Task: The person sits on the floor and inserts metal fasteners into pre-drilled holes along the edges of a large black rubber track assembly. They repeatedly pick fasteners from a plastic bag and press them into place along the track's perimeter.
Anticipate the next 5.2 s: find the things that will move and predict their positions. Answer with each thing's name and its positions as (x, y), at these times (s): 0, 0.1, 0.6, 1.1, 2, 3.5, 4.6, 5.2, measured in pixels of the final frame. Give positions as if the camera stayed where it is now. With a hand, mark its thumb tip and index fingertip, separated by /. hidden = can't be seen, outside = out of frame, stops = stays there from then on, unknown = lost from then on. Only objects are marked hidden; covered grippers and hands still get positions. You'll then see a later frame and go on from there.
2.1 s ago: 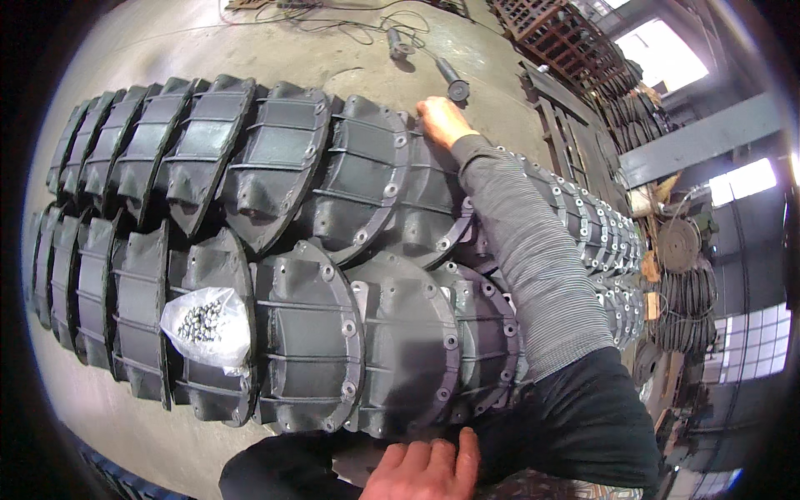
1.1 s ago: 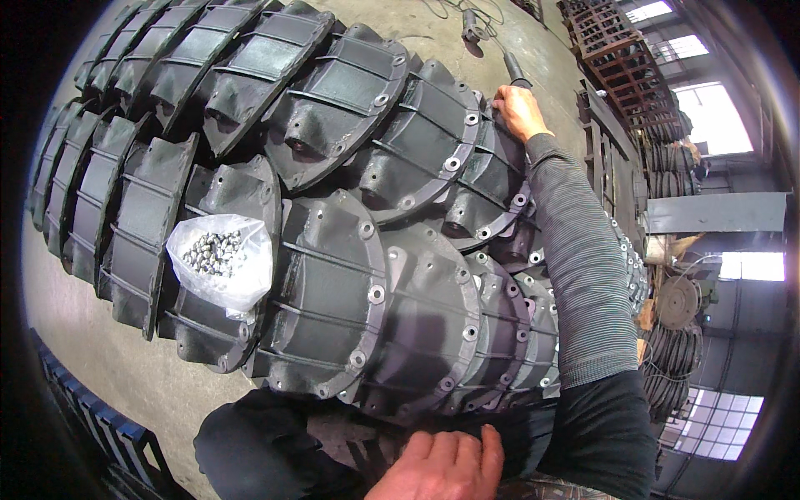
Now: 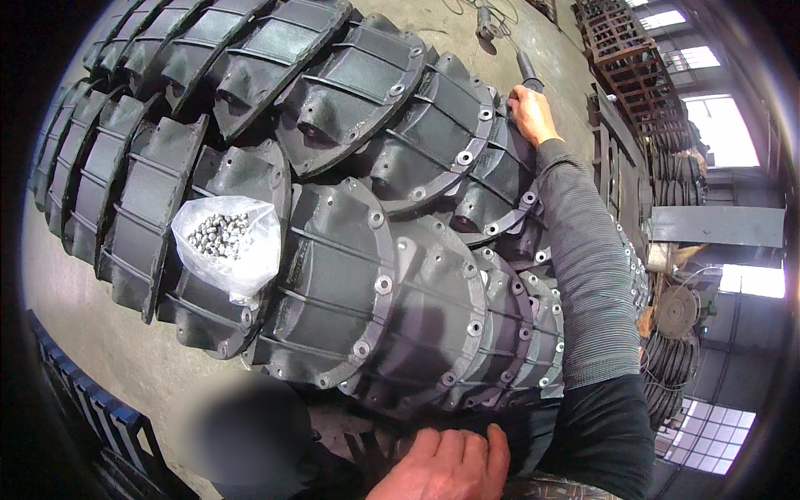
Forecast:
left hand: (480, 479)/(488, 433) (483, 480)/(489, 432) (480, 481)/(488, 431) (481, 479)/(489, 430) (479, 477)/(486, 431) (482, 477)/(490, 429) (493, 467)/(494, 442) (482, 470)/(493, 438)
right hand: (510, 100)/(514, 98) (510, 101)/(513, 99) (510, 98)/(516, 100) (512, 101)/(513, 97) (509, 98)/(514, 96) (510, 85)/(521, 99) (226, 232)/(228, 224) (468, 54)/(466, 52)

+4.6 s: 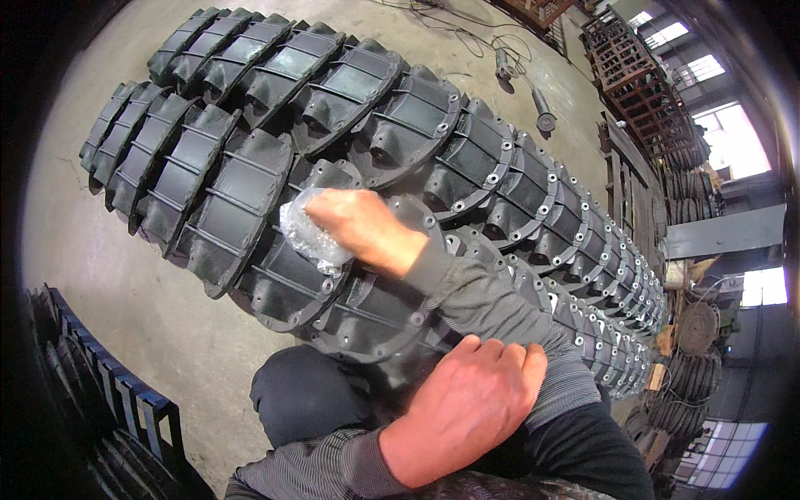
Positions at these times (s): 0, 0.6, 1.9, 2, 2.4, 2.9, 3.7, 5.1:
left hand: (528, 383)/(526, 356) (519, 385)/(525, 358) (516, 389)/(520, 353) (516, 389)/(519, 353) (516, 389)/(519, 353) (516, 390)/(516, 366) (508, 396)/(517, 370) (494, 393)/(502, 351)
right hand: (321, 217)/(324, 212) (491, 97)/(489, 96) (480, 101)/(483, 97) (479, 100)/(484, 96) (474, 95)/(487, 99) (376, 182)/(377, 176) (320, 217)/(322, 214) (457, 75)/(455, 71)

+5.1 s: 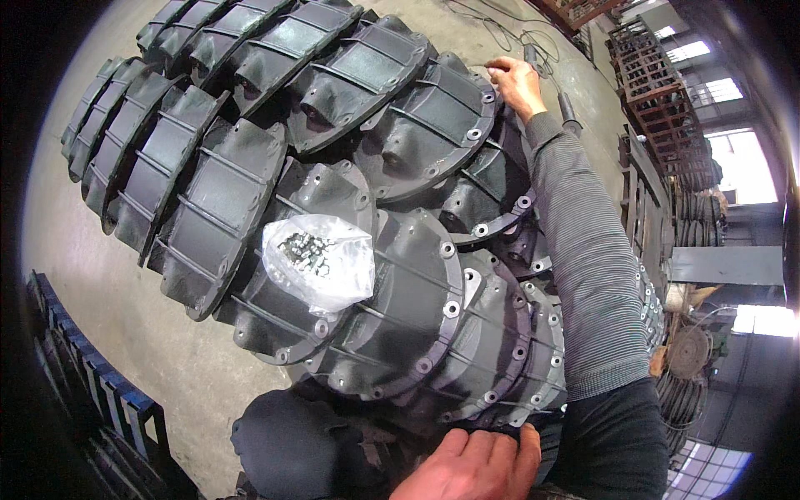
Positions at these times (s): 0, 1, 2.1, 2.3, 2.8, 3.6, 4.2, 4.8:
small metal fastener: (488, 70) (474, 64) (449, 51) (447, 51) hidden hidden hidden hidden
small metal fastener: hidden hidden hidden hidden hidden hidden (412, 155) (401, 131)
left hand: (508, 476)/(523, 433) (503, 478)/(518, 433) (470, 450)/(478, 398) (468, 448)/(477, 396) (472, 451)/(485, 398) (516, 479)/(521, 466) outside/(528, 489) outside/(530, 490)
right hand: (491, 70)/(488, 65) (471, 66)/(470, 60) (449, 51)/(454, 48) (443, 48)/(454, 47) (471, 32)/(483, 55) (298, 244)/(298, 237) (416, 155)/(406, 153) (408, 137)/(406, 131)

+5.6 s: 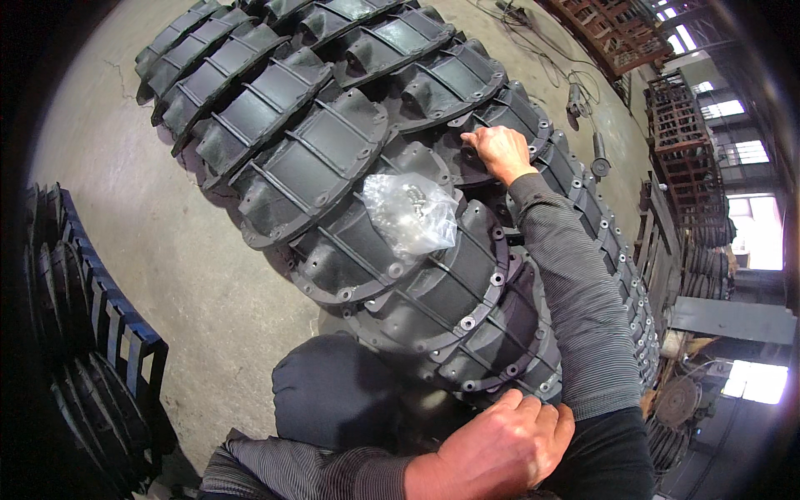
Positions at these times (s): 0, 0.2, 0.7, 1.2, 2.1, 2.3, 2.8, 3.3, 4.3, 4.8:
left hand: (552, 443)/(556, 421) (545, 439)/(551, 416) (560, 428)/(558, 410) (554, 438)/(566, 416) stops
right hand: (467, 138)/(483, 144) (444, 176)/(455, 175) (398, 218)/(396, 210) (523, 196)/(515, 188) (515, 199)/(514, 196) (514, 198)/(515, 197) (503, 192)/(519, 201) (389, 211)/(391, 206) (559, 249)/(557, 242) (553, 247)/(553, 241)

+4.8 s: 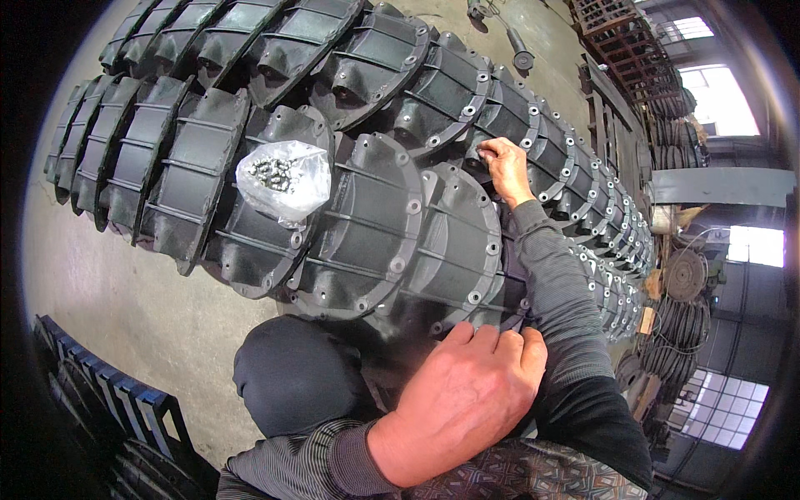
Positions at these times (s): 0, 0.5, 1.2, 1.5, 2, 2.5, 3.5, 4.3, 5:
left hand: (527, 374)/(523, 338) (523, 374)/(520, 339) (527, 371)/(521, 344) (520, 369)/(521, 347) (511, 360)/(518, 339) (524, 368)/(528, 338) (521, 373)/(528, 337) (600, 310)/(605, 277) (472, 27)/(460, 38)
right hand: (483, 152)/(482, 146) (480, 149)/(487, 148) (292, 182)/(292, 169) (265, 177)/(268, 175) (334, 152)/(334, 135) (534, 184)/(533, 180) (524, 176)/(531, 181) (271, 175)/(279, 169) (257, 176)/(256, 168)

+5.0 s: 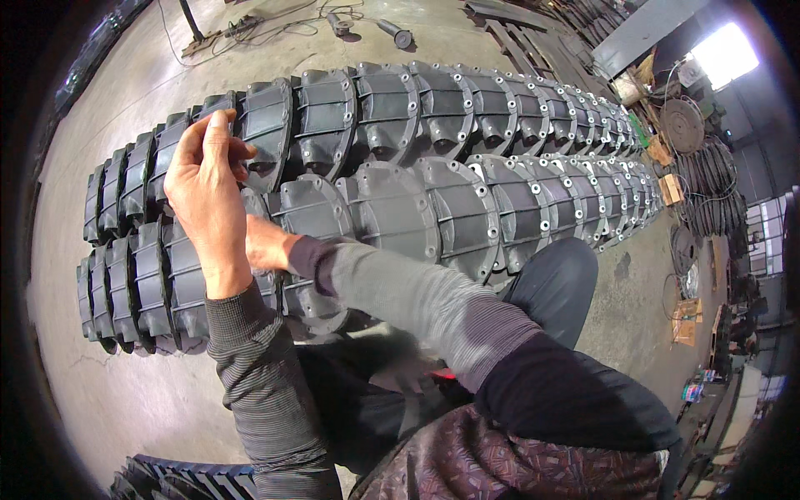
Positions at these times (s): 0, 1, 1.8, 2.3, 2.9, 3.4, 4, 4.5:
left hand: (219, 117)/(233, 116) (304, 131)/(298, 130) (304, 143)/(296, 144) (303, 147)/(296, 148) (308, 148)/(297, 149) (313, 145)/(305, 146) (329, 145)/(317, 145) (329, 147)/(316, 146)
right hand: (227, 253)/(225, 249) (493, 167)/(494, 160) (483, 164)/(489, 162) (485, 167)/(490, 162) (485, 163)/(491, 163) (487, 166)/(487, 163) (489, 164)/(496, 162) (492, 162)/(496, 159)

